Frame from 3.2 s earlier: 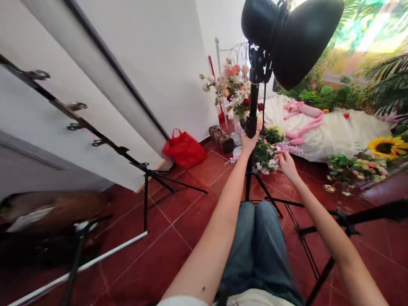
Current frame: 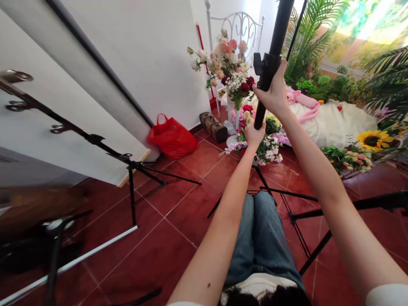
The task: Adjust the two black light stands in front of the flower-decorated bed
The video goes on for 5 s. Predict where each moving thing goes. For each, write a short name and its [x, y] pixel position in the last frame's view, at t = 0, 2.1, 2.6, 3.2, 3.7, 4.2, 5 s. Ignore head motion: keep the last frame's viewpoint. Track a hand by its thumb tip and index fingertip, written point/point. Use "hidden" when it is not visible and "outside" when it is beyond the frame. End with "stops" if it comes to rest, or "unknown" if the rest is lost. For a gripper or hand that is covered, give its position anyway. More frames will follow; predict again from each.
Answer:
black light stand with dome reflector lamp: [263, 104] [261, 107] [261, 110] [262, 109] [259, 120] stops
black light stand with boxy studio light: [376, 202] [376, 202] [376, 202] [376, 202] [376, 202] [376, 202] outside
left hand: [267, 121]/[263, 124] [264, 122]/[262, 126] [264, 123]/[263, 127] [268, 120]/[264, 124] [265, 147]/[253, 142] outside/[397, 173] outside
right hand: [253, 83]/[265, 58] [268, 121]/[262, 124] [265, 117]/[262, 127] [297, 174]/[294, 176] [359, 212]/[352, 212] outside/[395, 240] [402, 203]/[405, 212]

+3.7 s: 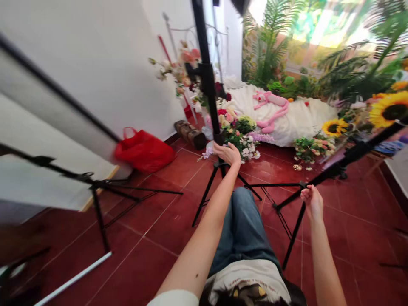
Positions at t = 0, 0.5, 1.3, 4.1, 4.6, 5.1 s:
black light stand with boxy studio light: [351, 156] [351, 156] [353, 153] [362, 157] [371, 154] [373, 155]
left hand: [229, 143]/[217, 140] [350, 160]/[336, 149] [360, 165]/[351, 163] [355, 157]/[353, 159] [361, 162]/[354, 161] [359, 162]/[352, 163]
right hand: [311, 186]/[308, 187] [344, 198]/[338, 202] [343, 172]/[344, 179] [371, 125]/[377, 124] [340, 185]/[345, 183] [347, 172]/[334, 183]

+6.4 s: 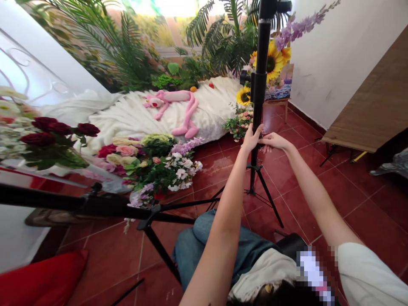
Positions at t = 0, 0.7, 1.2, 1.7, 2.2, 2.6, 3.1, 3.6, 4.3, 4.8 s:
black light stand with dome reflector lamp: [89, 205] [89, 205] [89, 205] outside outside outside outside outside outside outside
black light stand with boxy studio light: [257, 117] [260, 115] [161, 214] stops
left hand: [263, 123]/[260, 128] [198, 177]/[195, 174] [18, 196]/[15, 204] [13, 190]/[54, 180] [32, 181]/[53, 181] [26, 183]/[54, 182] [31, 182]/[53, 181] [31, 182]/[55, 182] [41, 180]/[46, 180] unknown
right hand: [254, 142]/[262, 147] [256, 136]/[259, 143] [260, 134]/[262, 141] [228, 153]/[237, 155] [59, 183]/[103, 191] [71, 186]/[96, 189] [84, 176]/[98, 181] [80, 180]/[92, 184] unknown

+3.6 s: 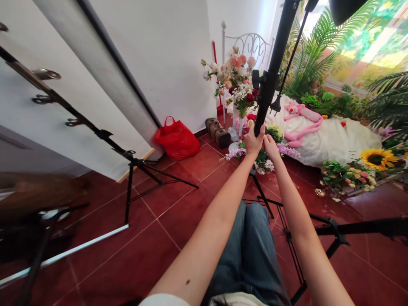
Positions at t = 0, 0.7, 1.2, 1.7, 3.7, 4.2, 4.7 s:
black light stand with dome reflector lamp: [261, 116] [261, 114] [256, 126] [258, 129] stops

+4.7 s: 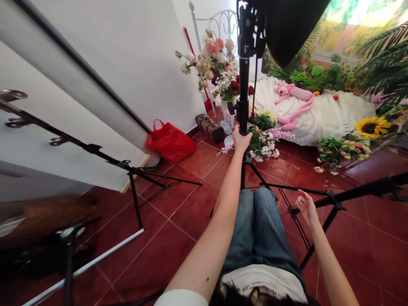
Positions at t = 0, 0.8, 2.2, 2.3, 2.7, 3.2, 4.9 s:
black light stand with dome reflector lamp: [244, 116] [245, 127] stops
black light stand with boxy studio light: [373, 187] [373, 187] outside outside outside outside outside
left hand: [251, 133]/[244, 129] [320, 154]/[311, 149] outside/[407, 177] outside/[407, 177] outside outside/[407, 177] [403, 180]/[392, 174]
right hand: [304, 194]/[298, 191] [380, 227]/[365, 220] [399, 188]/[397, 200] [396, 184]/[392, 199] [399, 186]/[396, 202] [397, 185]/[396, 204] [398, 168]/outside

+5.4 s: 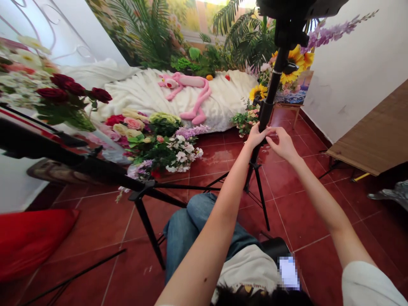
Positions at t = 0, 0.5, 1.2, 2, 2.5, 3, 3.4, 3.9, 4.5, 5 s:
black light stand with dome reflector lamp: [80, 163] [80, 163] [80, 163] [80, 163] [80, 163] [80, 163] [41, 131] [55, 129] [56, 127] [62, 129]
black light stand with boxy studio light: [262, 115] [260, 117] [258, 117] [170, 178] stops
right hand: [266, 138]/[264, 132] [261, 142]/[267, 146] [266, 140]/[267, 140] [264, 141]/[270, 139] [270, 138]/[270, 143] [270, 136]/[266, 145] [135, 138]/[140, 142] [97, 144]/[96, 150] [91, 146]/[94, 151] [83, 134]/[87, 147]

